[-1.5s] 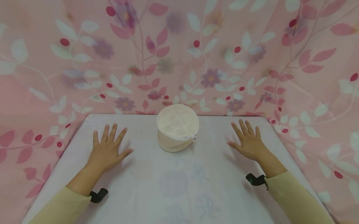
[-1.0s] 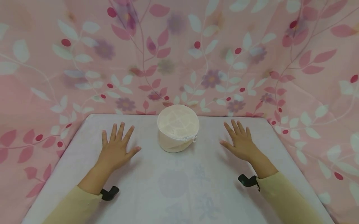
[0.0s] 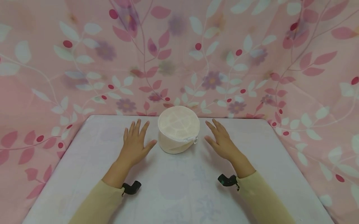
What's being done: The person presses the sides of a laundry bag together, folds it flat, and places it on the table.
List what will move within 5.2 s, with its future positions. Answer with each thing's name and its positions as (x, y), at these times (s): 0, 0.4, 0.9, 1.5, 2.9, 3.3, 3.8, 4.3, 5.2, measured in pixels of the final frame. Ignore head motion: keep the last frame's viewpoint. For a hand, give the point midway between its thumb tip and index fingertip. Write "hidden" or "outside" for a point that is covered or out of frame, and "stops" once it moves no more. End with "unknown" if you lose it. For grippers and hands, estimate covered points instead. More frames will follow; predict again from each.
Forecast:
left hand: (151, 132) (155, 129) (160, 125) (162, 122) (165, 123) (167, 124) (167, 124) (168, 124) (165, 126)
right hand: (204, 130) (200, 126) (196, 122) (195, 119) (189, 119) (189, 120) (189, 121) stops

